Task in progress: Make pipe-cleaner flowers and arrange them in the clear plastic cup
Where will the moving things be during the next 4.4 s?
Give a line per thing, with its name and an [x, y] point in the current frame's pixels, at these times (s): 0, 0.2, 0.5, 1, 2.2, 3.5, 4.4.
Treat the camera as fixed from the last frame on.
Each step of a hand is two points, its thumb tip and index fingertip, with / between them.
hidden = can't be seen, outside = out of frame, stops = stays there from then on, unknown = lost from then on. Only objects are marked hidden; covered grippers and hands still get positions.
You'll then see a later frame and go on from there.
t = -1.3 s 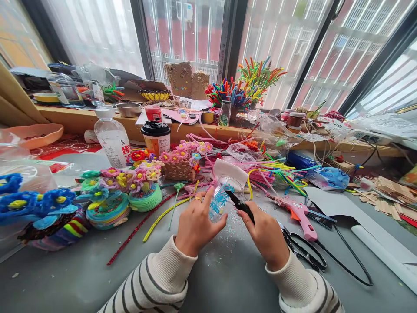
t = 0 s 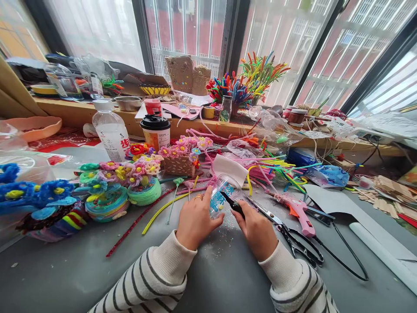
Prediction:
right hand: [234, 211]/[235, 203] [234, 211]/[234, 203] [235, 214]/[236, 205] [235, 212]/[237, 213] stops

